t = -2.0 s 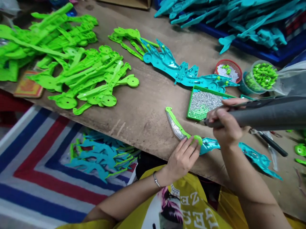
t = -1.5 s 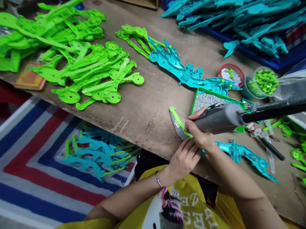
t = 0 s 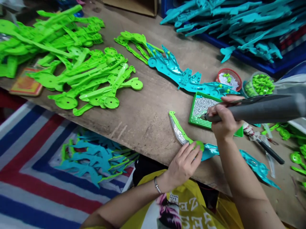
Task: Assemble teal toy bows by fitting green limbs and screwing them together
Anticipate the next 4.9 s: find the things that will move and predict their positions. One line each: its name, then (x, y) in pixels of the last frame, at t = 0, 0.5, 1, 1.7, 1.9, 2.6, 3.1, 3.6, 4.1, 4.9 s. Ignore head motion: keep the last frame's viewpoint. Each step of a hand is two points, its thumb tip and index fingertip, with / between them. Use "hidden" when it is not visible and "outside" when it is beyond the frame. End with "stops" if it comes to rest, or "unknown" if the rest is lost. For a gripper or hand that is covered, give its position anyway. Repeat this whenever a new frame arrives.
grey electric screwdriver: (253, 110) (197, 95) (195, 94) (249, 114) (243, 111) (271, 145) (272, 156) (273, 165) (271, 131) (268, 123)
teal bow body: (240, 155) (240, 155) (240, 155) (237, 153) (236, 152) (217, 152) (236, 170) (248, 165) (227, 153) (198, 144)
green limb with clear blade: (180, 130) (178, 130) (179, 130) (181, 129) (181, 128) (181, 130) (180, 130) (182, 132) (182, 130) (165, 124)
left hand: (196, 159)/(202, 152) (197, 160)/(201, 153) (196, 159)/(202, 152) (192, 156)/(198, 153) (192, 156)/(192, 144) (202, 162)/(196, 140) (197, 158)/(197, 143) (201, 161)/(197, 143) (204, 155)/(208, 144) (173, 148)/(185, 136)
right hand: (215, 105)/(218, 106) (172, 98)/(176, 95) (171, 101)/(173, 97) (214, 111)/(219, 107) (211, 111)/(216, 108) (232, 136)/(238, 129) unknown

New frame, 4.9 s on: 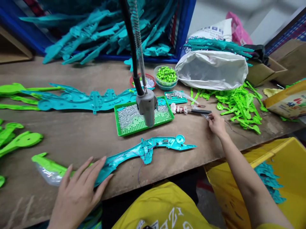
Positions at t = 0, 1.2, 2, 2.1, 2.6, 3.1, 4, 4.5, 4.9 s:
teal bow body: (146, 149) (140, 152) (141, 151) (141, 151) (141, 151) (141, 151) (132, 160) (134, 162) (121, 167)
green limb with clear blade: (53, 169) (52, 172) (60, 173) (60, 173) (60, 173) (60, 173) (60, 173) (60, 173) (32, 185)
green limb half: hidden (233, 117) (197, 135) (199, 130) (193, 121) stops
green limb half: hidden hidden hidden hidden hidden (267, 107) (186, 143) (185, 141) (181, 142)
left hand: (110, 176)/(106, 158) (94, 173)/(85, 162) (190, 165)/(182, 140) (190, 163)/(184, 141) (174, 170)/(184, 166) (168, 166)/(175, 158) (161, 161)/(167, 158) (161, 162)/(167, 158) (107, 178)/(107, 177)
right hand: (209, 120)/(207, 116) (268, 92)/(259, 90) (215, 111)/(212, 112) (219, 110)/(216, 110) (231, 117)/(232, 113) (267, 113)/(262, 110) (190, 129)/(194, 129) (191, 130)/(197, 127) (180, 154)/(180, 151)

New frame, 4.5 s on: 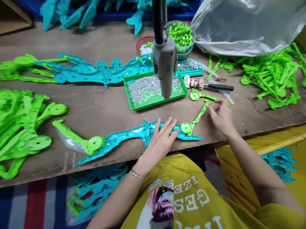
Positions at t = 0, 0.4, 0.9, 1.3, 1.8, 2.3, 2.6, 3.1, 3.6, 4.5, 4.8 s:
teal bow body: (147, 132) (143, 133) (130, 139) stops
green limb with clear blade: (76, 139) (60, 142) (56, 138) stops
green limb half: (198, 118) (195, 118) (192, 121) (192, 121) (185, 130) (173, 138) (173, 138) (173, 138) (184, 130) stops
thin red and blue wire: hidden hidden (150, 149) (176, 123) (174, 109) (152, 109) (146, 114) (151, 118) (157, 114) (155, 119) (155, 120)
left hand: (173, 135)/(179, 132) (124, 144)/(124, 144) (151, 153)/(147, 148) (164, 127)/(161, 125) (186, 151)/(182, 143) (174, 134)/(171, 132) (173, 131)/(164, 129) (178, 132)/(170, 130) (185, 139)/(183, 133) (182, 139)/(184, 137) (181, 139)/(185, 135)
right hand: (206, 106)/(213, 103) (192, 129)/(193, 127) (154, 169)/(148, 158) (198, 142)/(194, 141) (189, 110)/(192, 110) (168, 115)/(171, 112) (174, 130)/(179, 126) (173, 131)/(180, 121) (184, 125)/(186, 118) (184, 129)/(183, 125) (185, 129)/(184, 126)

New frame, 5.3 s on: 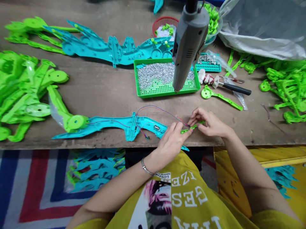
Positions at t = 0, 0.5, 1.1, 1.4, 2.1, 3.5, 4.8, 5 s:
green limb half: (192, 128) (193, 128) (191, 130) (193, 131) (198, 126) (199, 123) stops
thin red and blue wire: (162, 110) (162, 111) (156, 122) (149, 117) (155, 115) stops
left hand: (183, 136)/(192, 128) (183, 138)/(190, 133) (176, 141)/(183, 141) (174, 134)/(181, 129) (188, 135)/(192, 129) (188, 139)/(195, 135) stops
right hand: (198, 127)/(193, 120) (193, 130)/(190, 124) (195, 133)/(187, 128) (189, 140)/(192, 124) (200, 126)/(197, 127) (208, 121)/(204, 120) (205, 121)/(205, 120) (205, 122)/(205, 121)

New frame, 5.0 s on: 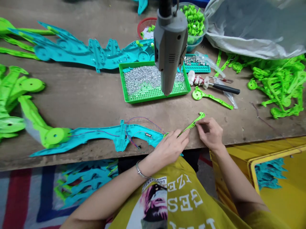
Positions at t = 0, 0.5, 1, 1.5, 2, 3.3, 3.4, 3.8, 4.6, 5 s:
green limb half: (191, 125) (194, 124) (185, 133) (180, 135) (179, 136) (184, 132) (183, 132) (186, 131) (191, 126) (191, 126)
thin red and blue wire: (147, 120) (146, 119) (143, 118) (142, 120) (140, 123) (138, 127) (138, 127) (135, 127) (157, 135) (158, 136)
left hand: (180, 143)/(187, 139) (181, 141)/(190, 128) (178, 139)/(176, 137) (172, 137)/(173, 138) (172, 136)/(170, 139) (160, 134)/(159, 139) (160, 135)/(159, 139) (159, 137)/(158, 142) (149, 133)/(151, 136) (152, 136)/(153, 138)
right hand: (198, 124)/(198, 123) (199, 127)/(196, 126) (187, 135)/(183, 131) (181, 134)/(181, 134) (180, 134)/(180, 135) (185, 134)/(171, 139) (184, 134)/(172, 139) (176, 139)/(167, 140) (167, 139)/(163, 138) (168, 139)/(158, 139)

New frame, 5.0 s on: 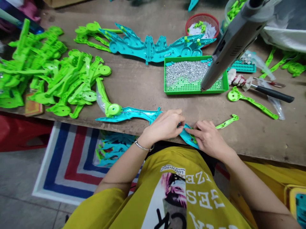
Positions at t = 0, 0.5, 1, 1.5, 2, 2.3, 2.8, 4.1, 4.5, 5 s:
green limb half: (252, 102) (252, 102) (252, 102) (252, 102) (252, 102) (252, 102) (252, 102) (254, 102) (257, 108) (258, 110)
clear plastic blade: (277, 106) (277, 106) (284, 105) (290, 103) (248, 122) (220, 134) (219, 132) (220, 132) stops
left hand: (181, 126)/(181, 128) (181, 121)/(182, 122) (183, 123)/(182, 123) (181, 118)/(183, 118) (188, 132)/(198, 121) (192, 135)/(207, 124) (203, 141)/(211, 133) (206, 144)/(215, 131) (205, 140)/(212, 134) (204, 139)/(212, 134)
right hand: (195, 133)/(185, 130) (195, 133)/(185, 131) (265, 99)/(261, 93) (293, 109)/(295, 104) unknown

